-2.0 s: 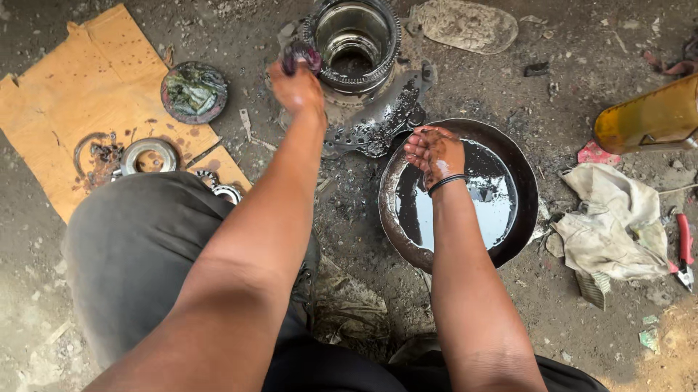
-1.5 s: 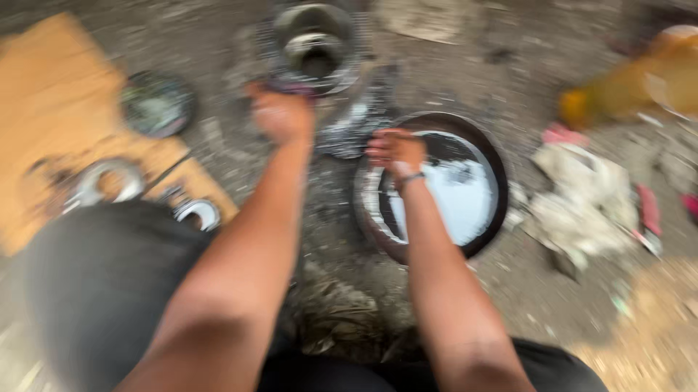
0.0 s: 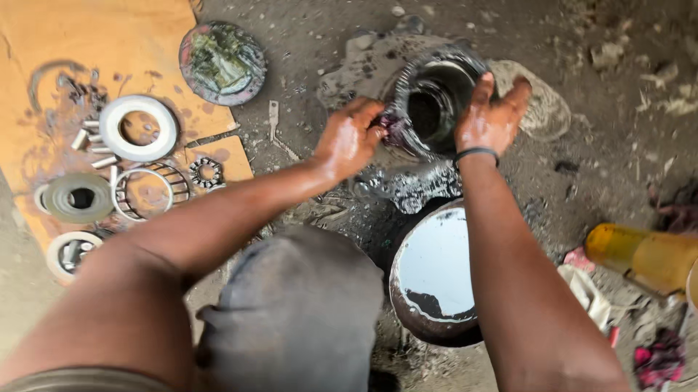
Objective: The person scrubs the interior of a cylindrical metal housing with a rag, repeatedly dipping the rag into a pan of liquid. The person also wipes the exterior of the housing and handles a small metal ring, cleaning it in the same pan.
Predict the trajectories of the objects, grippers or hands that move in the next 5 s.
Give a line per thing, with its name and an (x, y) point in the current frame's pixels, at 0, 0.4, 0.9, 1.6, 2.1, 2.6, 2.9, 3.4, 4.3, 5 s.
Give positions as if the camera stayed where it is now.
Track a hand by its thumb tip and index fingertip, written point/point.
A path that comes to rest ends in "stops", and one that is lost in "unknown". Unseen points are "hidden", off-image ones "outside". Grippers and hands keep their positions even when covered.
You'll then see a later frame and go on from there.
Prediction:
dark purple wet rag: (395, 128) (425, 67) (406, 113) (452, 73) (521, 82) (504, 79) (493, 83) (479, 93) (485, 180) (449, 266)
left hand: (381, 130)/(381, 108) (418, 74)/(416, 67) (404, 110)/(401, 101) (431, 82)/(437, 73) (521, 62)/(519, 60) (486, 72)/(488, 47) (440, 120)/(399, 68) (443, 125)/(404, 70) (462, 105)/(434, 70) (506, 281)/(503, 257)
right hand: (487, 74)/(519, 75) (491, 93)/(523, 94) (511, 113)/(524, 110) (508, 117)/(524, 114) (515, 99)/(539, 80) (512, 84)/(519, 93) (506, 91)/(499, 83) (488, 89)/(482, 85) (500, 181)/(497, 176) (442, 279)/(441, 272)

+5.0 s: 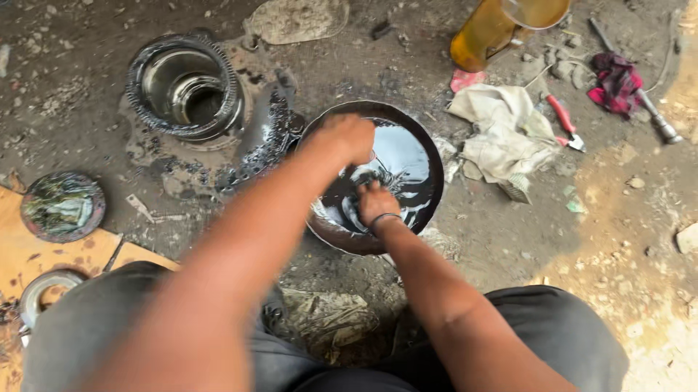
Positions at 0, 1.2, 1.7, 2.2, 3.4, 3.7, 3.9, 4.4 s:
dark purple wet rag: (366, 183) (375, 167) (383, 181) (339, 180) (366, 146) (340, 164) (346, 169) (332, 149)
left hand: (369, 157)/(360, 143) (376, 152)/(380, 157) (338, 164)/(331, 169) (346, 149)/(344, 164) (330, 159)/(329, 157) (334, 158)/(327, 163) (331, 154)/(329, 166) (327, 128)/(341, 144)
right hand: (367, 196)/(368, 193) (381, 141)/(384, 151) (382, 161)/(399, 161) (343, 172)/(338, 167) (377, 155)/(380, 145) (342, 177)/(345, 169) (358, 177)/(366, 158) (336, 131)/(339, 135)

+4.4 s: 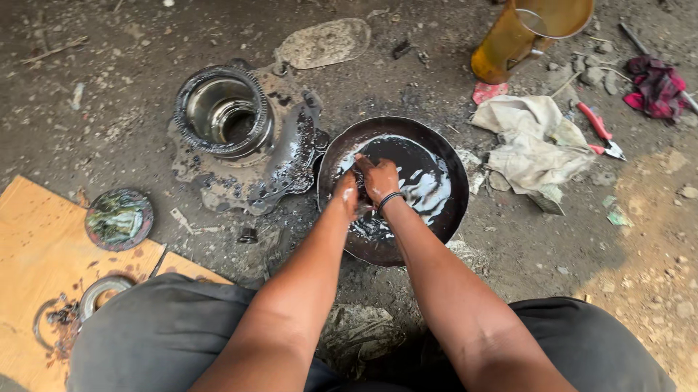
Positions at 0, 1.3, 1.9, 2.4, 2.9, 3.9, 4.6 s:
dark purple wet rag: (360, 181) (402, 167) hidden hidden hidden (313, 123) (246, 168)
left hand: (355, 162)/(369, 176) (386, 125)/(383, 138) (403, 63)/(404, 92) (397, 47)/(407, 69) (410, 66)/(401, 67) (246, 74)/(233, 71) (233, 77)/(209, 64)
right hand: (362, 164)/(366, 168) (407, 144)/(406, 143) (430, 73)/(426, 88) (421, 57)/(410, 80) (431, 80)/(424, 81) (319, 130)/(318, 110) (260, 166)/(258, 152)

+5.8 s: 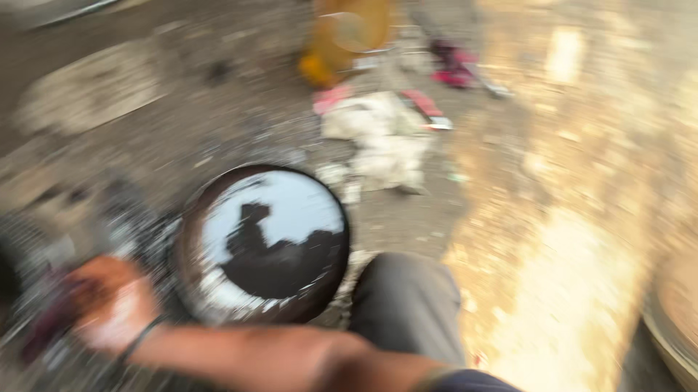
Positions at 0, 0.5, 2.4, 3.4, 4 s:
dark purple wet rag: (52, 314) (79, 193) hidden (210, 251) (129, 119)
right hand: (81, 293)/(84, 282) (84, 198)/(70, 171) (54, 288)/(63, 268) (107, 191)/(86, 185) (149, 126)/(138, 110)

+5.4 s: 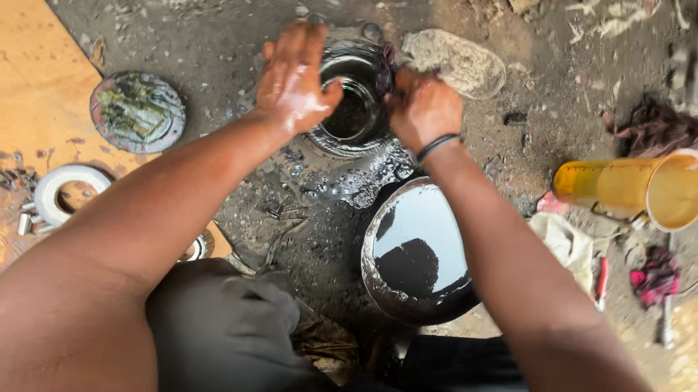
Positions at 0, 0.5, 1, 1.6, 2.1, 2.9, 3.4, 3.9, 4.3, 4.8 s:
dark purple wet rag: (386, 74) (377, 85) (369, 95) (378, 99) (367, 65) (376, 88) (369, 78) (347, 120) (416, 187) (387, 207)

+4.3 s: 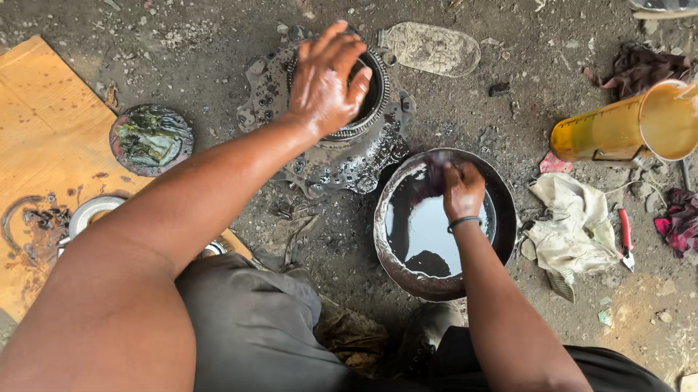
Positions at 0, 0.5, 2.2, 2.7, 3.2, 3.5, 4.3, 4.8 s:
dark purple wet rag: (437, 174) (412, 203) (428, 163) (434, 153) (449, 164) (447, 179) (462, 173) (462, 164)
left hand: (365, 71)/(358, 49) (361, 99)/(361, 73) (294, 124)/(294, 107) (375, 50)/(404, 24) (370, 43)/(372, 4) (408, 99)/(413, 69) (410, 120)/(415, 92) (410, 125)/(417, 99)
right hand: (448, 164)/(452, 178) (409, 204)/(415, 203) (406, 176)/(407, 172) (430, 171)/(448, 159) (443, 181)/(465, 159) (446, 188)/(459, 180) (458, 181)/(458, 162) (468, 139)/(464, 150)

